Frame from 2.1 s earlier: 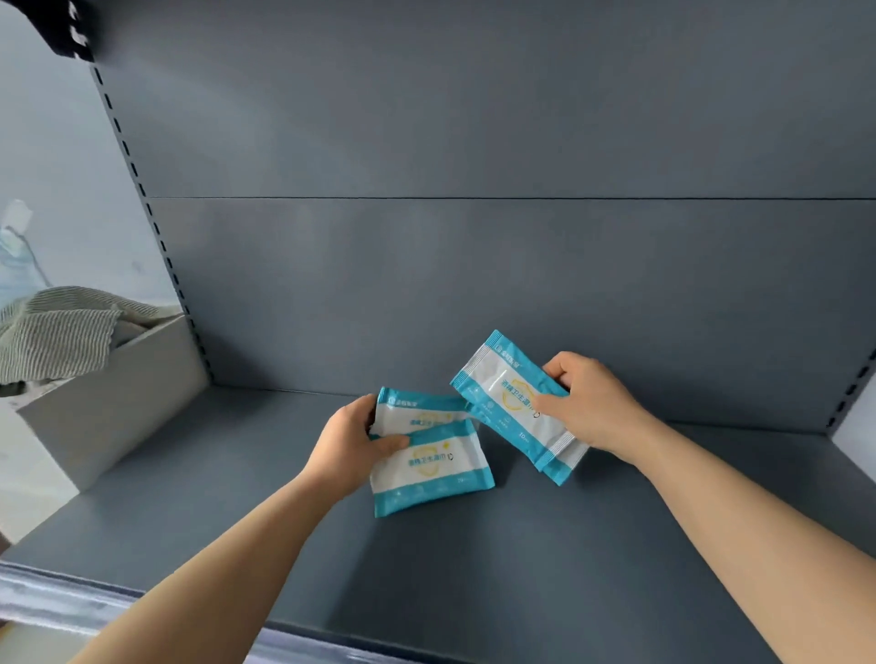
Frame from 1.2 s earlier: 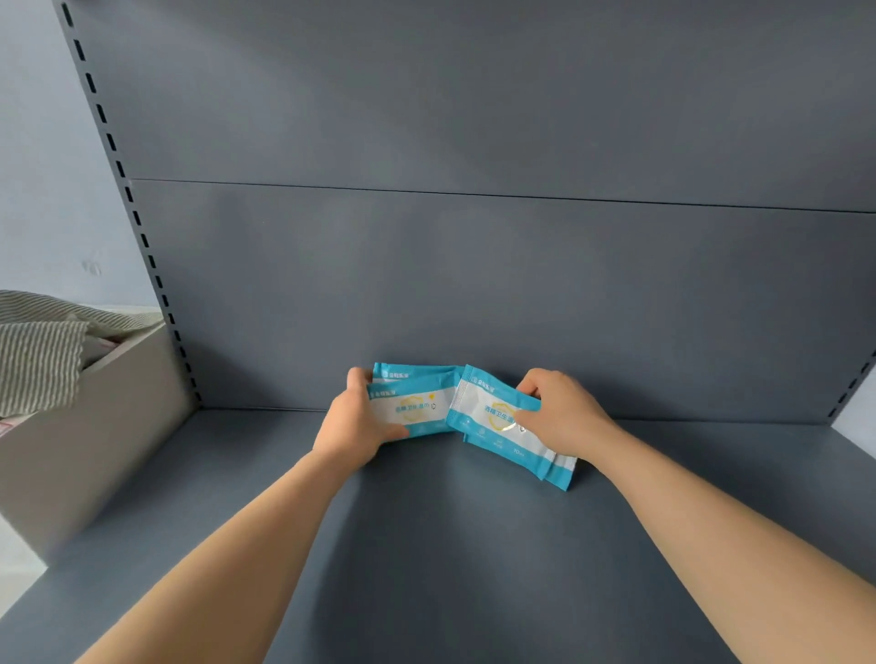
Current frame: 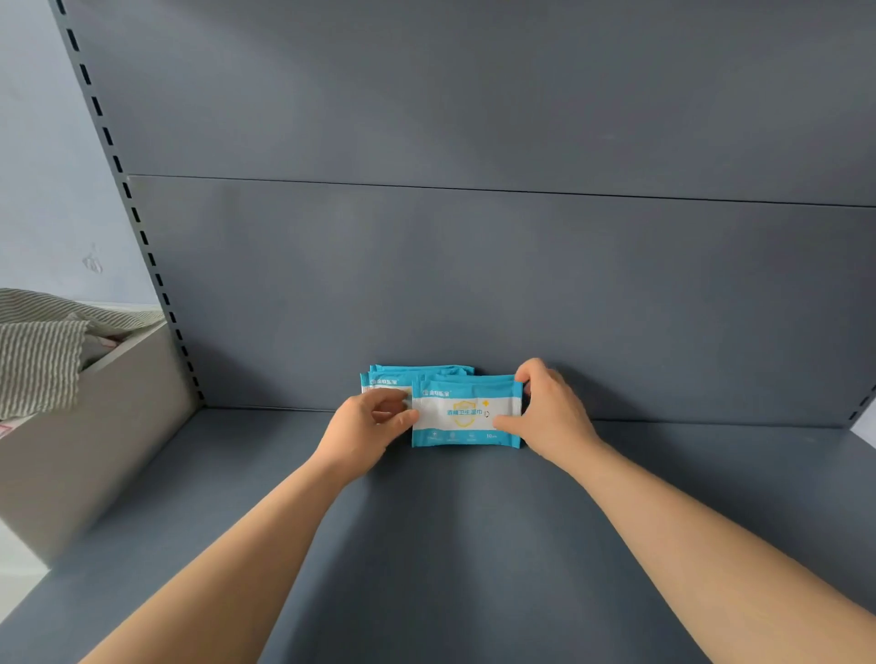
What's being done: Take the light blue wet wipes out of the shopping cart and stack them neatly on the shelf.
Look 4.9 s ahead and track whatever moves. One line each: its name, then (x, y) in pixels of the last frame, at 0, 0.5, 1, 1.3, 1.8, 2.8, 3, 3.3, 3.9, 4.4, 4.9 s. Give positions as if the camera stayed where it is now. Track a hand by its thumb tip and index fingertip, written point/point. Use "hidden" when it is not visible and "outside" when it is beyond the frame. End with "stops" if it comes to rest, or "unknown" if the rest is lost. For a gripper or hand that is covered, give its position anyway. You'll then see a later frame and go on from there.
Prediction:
light blue wet wipe packs: (400, 383) (414, 376) (415, 374) (415, 375) (395, 381) stops
light blue wet wipe packs: (467, 411) (410, 413) (411, 411) (411, 411) (378, 404) stops
left hand: (412, 410)/(409, 393) (370, 395)/(360, 385) (378, 400)/(358, 395) (391, 409)/(362, 392) (510, 411)/(497, 380) outside outside outside outside outside outside
right hand: (497, 421)/(515, 389) (452, 410)/(461, 400) (452, 407)/(468, 395) (441, 412)/(463, 394) (583, 413)/(592, 389) outside outside outside outside outside outside

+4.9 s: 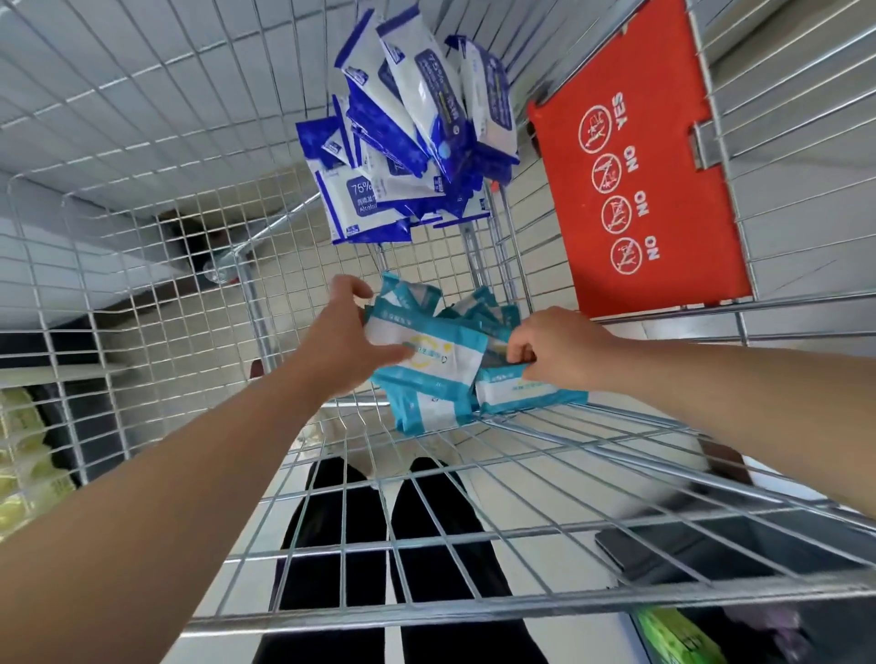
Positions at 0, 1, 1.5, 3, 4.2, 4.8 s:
light blue wet wipe packs: (427, 350) (376, 333) hidden hidden hidden hidden
light blue wet wipe packs: (524, 385) (527, 336) hidden hidden hidden hidden
left hand: (409, 347)/(377, 301) (360, 331)/(341, 292) unknown
right hand: (526, 368)/(507, 355) (531, 320)/(521, 296) unknown

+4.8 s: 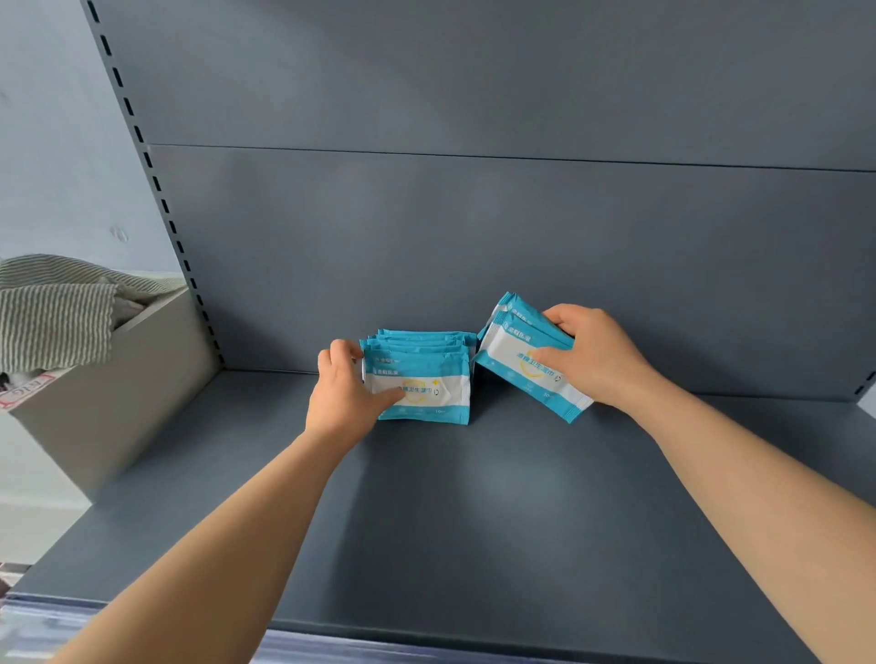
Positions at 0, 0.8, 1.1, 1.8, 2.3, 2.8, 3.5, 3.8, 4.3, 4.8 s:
light blue wet wipe packs: (535, 357) (461, 418) (458, 413) (418, 410) (414, 401) (403, 401) stops
left hand: (404, 389)/(362, 356) (404, 388)/(414, 387) (366, 377)/(378, 383) (391, 412)/(368, 377) (383, 404)/(347, 361) (563, 429)/(550, 404) outside outside outside outside
right hand: (535, 351)/(532, 335) (462, 413)/(465, 385) (483, 418)/(498, 385) (424, 421)/(459, 391) (436, 425)/(469, 395) (614, 428)/(623, 390) outside outside outside outside

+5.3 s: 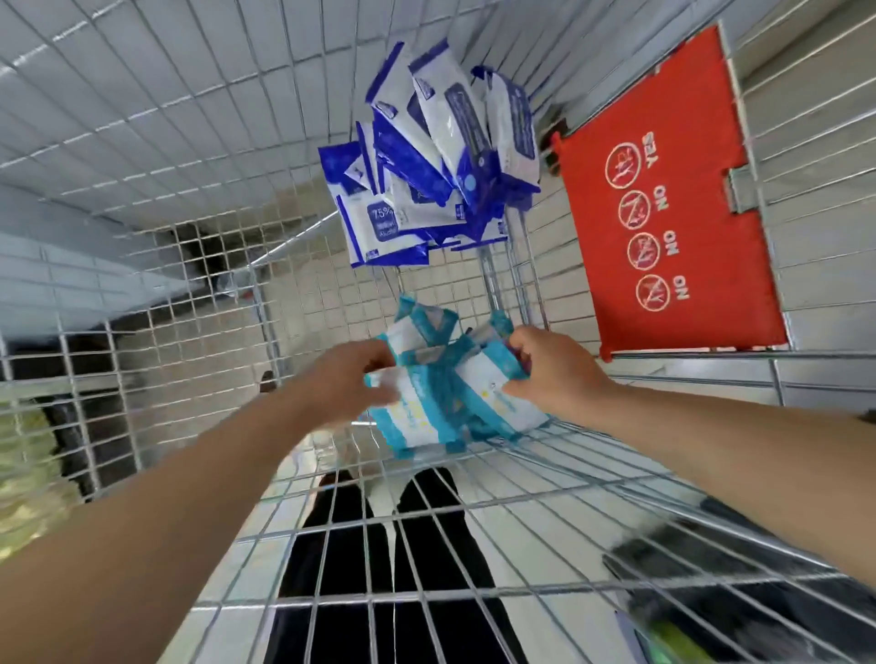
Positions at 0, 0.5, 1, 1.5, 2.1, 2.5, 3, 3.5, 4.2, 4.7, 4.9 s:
light blue wet wipe packs: (415, 407) (415, 412) (356, 409) (187, 366) hidden hidden hidden hidden hidden hidden hidden
light blue wet wipe pack: (498, 389) (509, 372) (458, 394) (383, 264) hidden hidden hidden hidden hidden hidden hidden
left hand: (395, 395)/(393, 378) (413, 401)/(411, 367) (342, 391)/(338, 372) (154, 336)/(127, 323) unknown
right hand: (504, 386)/(506, 361) (523, 349)/(519, 337) (460, 373)/(455, 358) (394, 217)/(392, 180) unknown

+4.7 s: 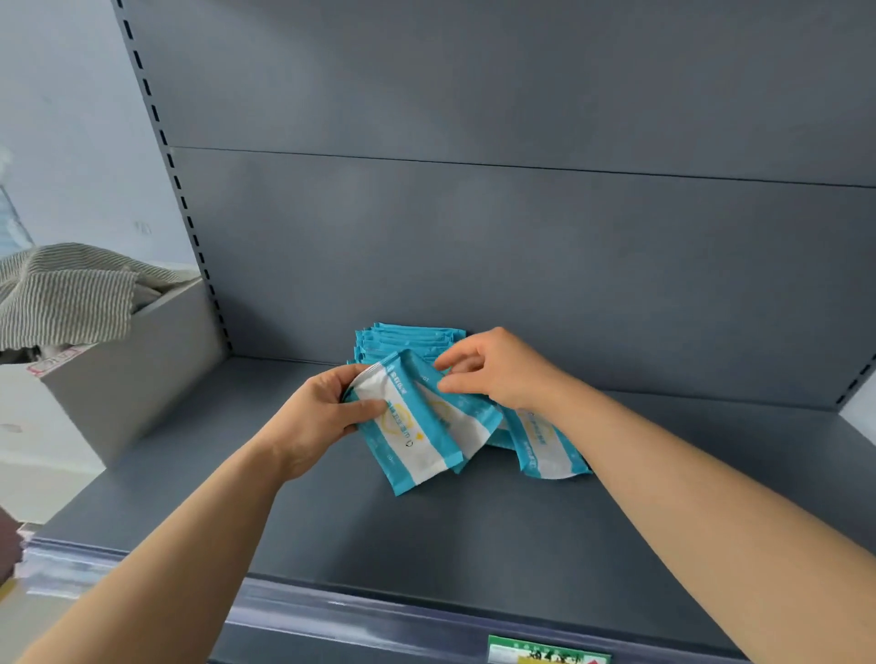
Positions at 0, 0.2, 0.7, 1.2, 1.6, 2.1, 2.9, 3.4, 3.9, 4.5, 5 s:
light blue wet wipe packs: (413, 420) (385, 402) (369, 387) (396, 392) (399, 399) (369, 392) (404, 377) (412, 391) (412, 391) (412, 391) hidden
light blue wet wipe pack: (547, 444) (547, 444) (547, 444) (535, 433) (523, 427) (416, 403) (397, 415) (398, 402) (412, 407) (412, 407) hidden
light blue wet wipe pack: (502, 437) (502, 437) (502, 437) (502, 437) (502, 437) (502, 437) (511, 412) (411, 436) (410, 436) (410, 436) hidden
left hand: (384, 402)/(391, 382) (353, 389)/(358, 376) (337, 395)/(340, 377) (370, 398)/(353, 386) (385, 408)/(347, 385) (397, 427)/(354, 381) (373, 410)/(336, 382) (371, 437)/(352, 407) (373, 407)/(359, 363) (838, 604)/(835, 560) outside
right hand: (438, 388)/(436, 368) (474, 360)/(470, 349) (469, 367)/(465, 350) (525, 418)/(549, 411) (540, 421)/(538, 417) (436, 427)/(442, 414) (508, 424)/(501, 398) (402, 434)/(437, 377) (439, 425)/(473, 379) outside outside

